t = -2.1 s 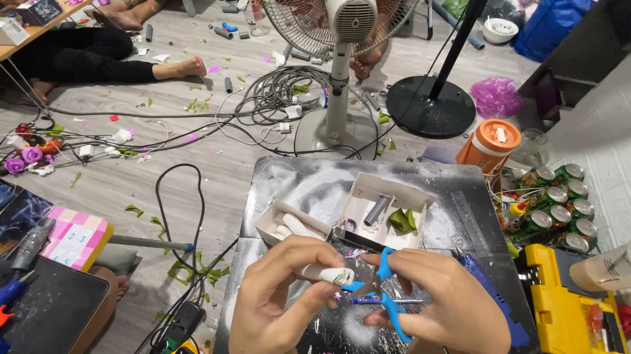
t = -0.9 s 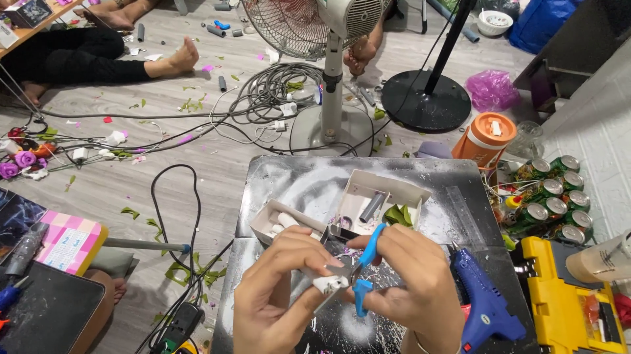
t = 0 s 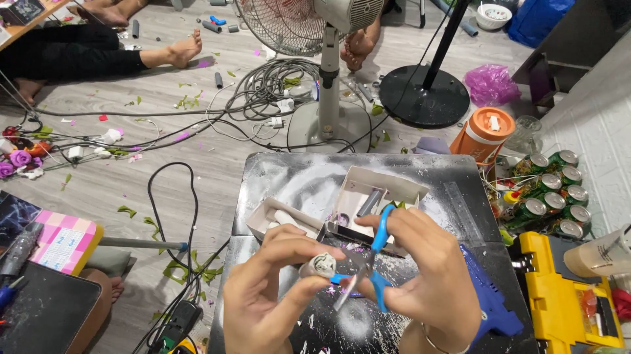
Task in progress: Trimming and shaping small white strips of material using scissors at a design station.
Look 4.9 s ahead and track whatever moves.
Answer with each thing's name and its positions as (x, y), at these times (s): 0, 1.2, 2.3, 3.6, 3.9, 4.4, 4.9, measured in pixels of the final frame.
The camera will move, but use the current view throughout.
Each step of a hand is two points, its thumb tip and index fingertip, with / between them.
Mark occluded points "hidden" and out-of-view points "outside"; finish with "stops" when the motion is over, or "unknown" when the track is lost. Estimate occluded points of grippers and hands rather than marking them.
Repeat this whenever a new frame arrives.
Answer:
blue-handled scissors: (370, 265) (345, 267) (363, 282) (371, 277) (366, 275) (376, 271) (366, 273)
white rolled strip with green layers: (319, 265) (316, 261) (329, 298) (333, 291) (336, 290) (317, 298) (336, 284)
left hand: (330, 286)/(325, 256) (315, 272)/(313, 252) (329, 308)/(336, 292) (325, 304)/(329, 284) (326, 301)/(330, 281) (318, 305)/(326, 287) (334, 294)/(341, 270)
right hand: (353, 290)/(362, 230) (336, 301)/(348, 262) (358, 271)/(388, 278) (371, 276)/(384, 269) (358, 296)/(361, 260) (361, 291)/(367, 251) (362, 284)/(366, 247)

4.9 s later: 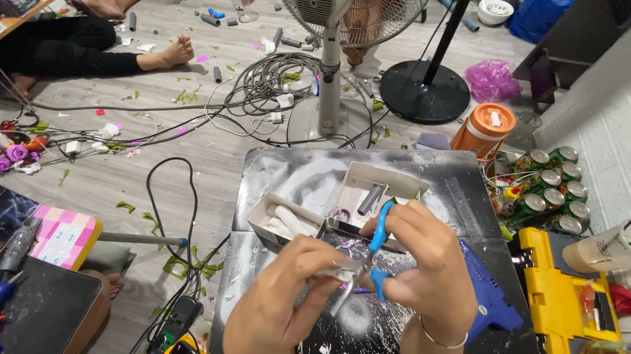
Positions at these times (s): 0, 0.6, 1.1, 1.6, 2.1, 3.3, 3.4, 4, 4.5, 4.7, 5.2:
blue-handled scissors: (368, 265) (360, 264) (363, 259) (366, 268) (373, 269) (370, 271) (368, 270) (376, 272) (379, 264) (383, 261) (390, 278)
white rolled strip with green layers: (338, 275) (322, 277) (335, 264) (331, 281) (342, 281) (332, 286) (333, 280) (314, 284) (323, 272) (313, 264) (289, 269)
left hand: (336, 285)/(343, 262) (328, 290)/(329, 268) (333, 286)/(339, 267) (327, 300)/(337, 281) (341, 298)/(346, 273) (335, 299)/(343, 279) (335, 295)/(342, 278) (323, 304)/(332, 274) (325, 292)/(329, 265) (319, 288)/(310, 269) (309, 280)/(305, 249)
right hand: (363, 276)/(367, 239) (384, 273)/(380, 247) (370, 274)/(371, 240) (366, 260)/(382, 259) (369, 263)/(393, 257) (376, 286)/(388, 257) (363, 296)/(379, 253) (397, 273)/(400, 266) (381, 285)/(376, 232) (377, 287)/(367, 227) (380, 316)/(373, 261)

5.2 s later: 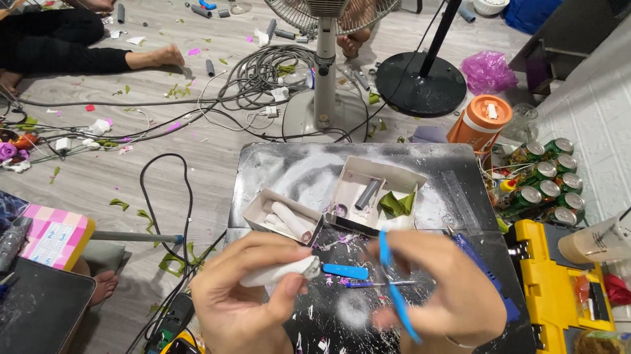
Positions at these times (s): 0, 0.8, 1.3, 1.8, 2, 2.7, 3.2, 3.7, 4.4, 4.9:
blue-handled scissors: (387, 280) (380, 335) (379, 333) (376, 330) (369, 325) (363, 305) (358, 306) (360, 276) (367, 294) (364, 278)
white rolled strip with green layers: (284, 272) (293, 302) (293, 312) (281, 312) (294, 314) (294, 310) (295, 320) (303, 285) (321, 302) (322, 289)
left hand: (305, 284)/(300, 252) (312, 316)/(310, 294) (310, 324)/(307, 306) (315, 341)/(301, 311) (321, 344)/(315, 310) (319, 332)/(316, 300) (309, 331)/(319, 310) (326, 306)/(317, 270) (324, 323)/(320, 295) (329, 316)/(324, 283)
right hand: (378, 320)/(370, 262) outside/(394, 343) outside/(400, 341) outside/(394, 338) (408, 351)/(398, 329) (391, 353)/(389, 313) (389, 351)/(401, 305) (368, 315)/(386, 288) (385, 341)/(383, 302) (371, 322)/(383, 287)

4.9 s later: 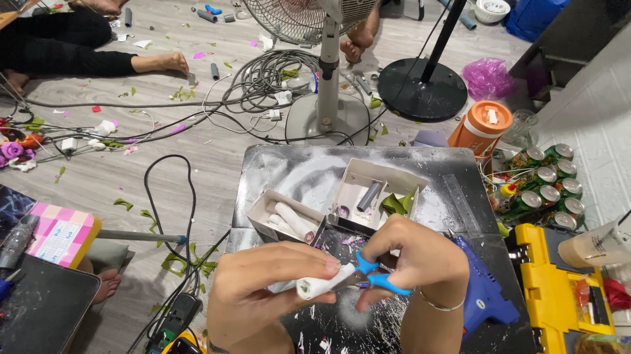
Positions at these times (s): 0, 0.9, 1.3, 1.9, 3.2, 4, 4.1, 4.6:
blue-handled scissors: (365, 273) (357, 289) (349, 322) (335, 278) (339, 255) (351, 255) (347, 253) (350, 240)
white rolled strip with green layers: (324, 281) (318, 293) (311, 313) (285, 248) (299, 226) (316, 211) (312, 206) (325, 208)
left hand: (331, 307)/(326, 274) (320, 312)/(323, 287) (321, 331)/(322, 302) (290, 260)/(274, 214) (303, 237)/(274, 202) (320, 225)/(294, 189) (317, 224)/(292, 188) (328, 226)/(307, 192)
right hand: (371, 316)/(383, 283) (377, 338)/(363, 297) (389, 342)/(354, 300) (363, 325)/(331, 275) (335, 275)/(314, 262) (353, 273)/(344, 237) (347, 271)/(348, 236) (331, 263)/(349, 255)

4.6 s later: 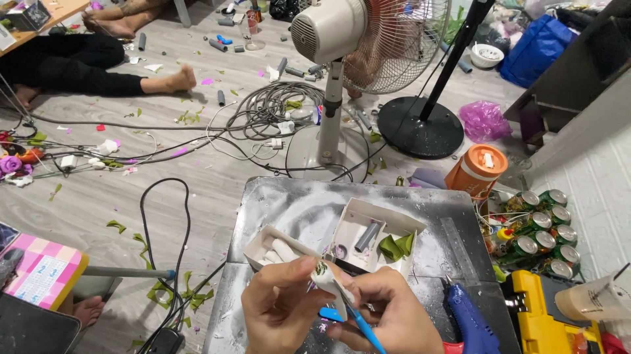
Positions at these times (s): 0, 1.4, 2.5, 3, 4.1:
blue-handled scissors: (353, 310) (356, 336) (414, 339) (426, 338) (381, 274)
white rolled strip with green layers: (329, 284) (339, 316) (359, 294) (355, 294) (383, 314)
left hand: (331, 302)/(311, 268) (332, 333)/(325, 300) (362, 329)/(342, 297) (354, 324)/(332, 291) (379, 332)/(391, 305)
right hand: (332, 336)/(352, 327) outside/(347, 346) (365, 335)/(386, 314) (371, 337)/(389, 317) (382, 299)/(390, 280)

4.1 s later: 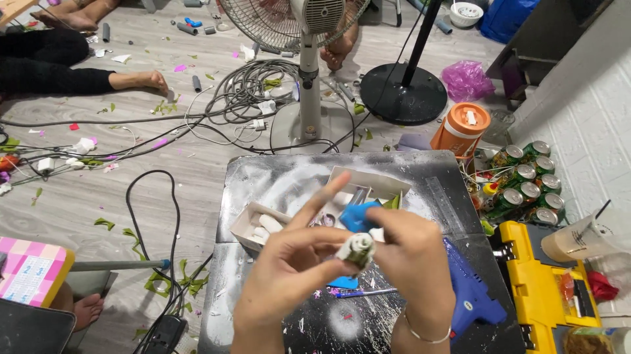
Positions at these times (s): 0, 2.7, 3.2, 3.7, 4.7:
blue-handled scissors: (355, 218) (281, 206) (284, 210) (283, 218) (400, 226)
white rolled strip with green layers: (356, 252) (281, 223) (276, 226) (278, 237) (334, 256)
left hand: (350, 264)/(358, 237) (290, 245)/(276, 215) (286, 247)/(270, 218) (289, 256)/(274, 226) (341, 275)/(337, 246)

